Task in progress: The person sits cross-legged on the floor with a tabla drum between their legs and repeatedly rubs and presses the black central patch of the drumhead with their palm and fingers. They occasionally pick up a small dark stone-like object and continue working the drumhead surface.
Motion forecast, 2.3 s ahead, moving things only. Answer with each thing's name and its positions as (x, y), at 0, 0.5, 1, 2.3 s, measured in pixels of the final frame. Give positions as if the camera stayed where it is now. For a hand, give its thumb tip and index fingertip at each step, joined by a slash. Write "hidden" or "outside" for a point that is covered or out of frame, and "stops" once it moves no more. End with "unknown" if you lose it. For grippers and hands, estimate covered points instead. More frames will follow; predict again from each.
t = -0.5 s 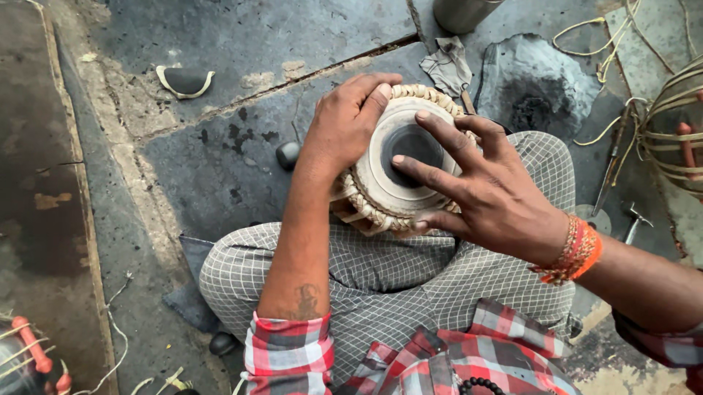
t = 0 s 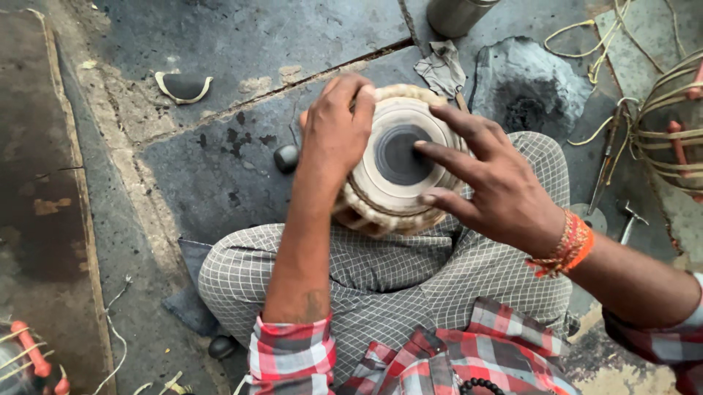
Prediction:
small tabla drum with black center patch: (401, 159) (407, 174) (408, 172) (403, 169)
left hand: (371, 88)/(371, 84) (383, 93)/(394, 92) (389, 95)/(396, 93) (392, 98)/(393, 92)
right hand: (423, 199)/(414, 140) (428, 247)/(399, 182) (423, 224)/(398, 162) (413, 225)/(393, 164)

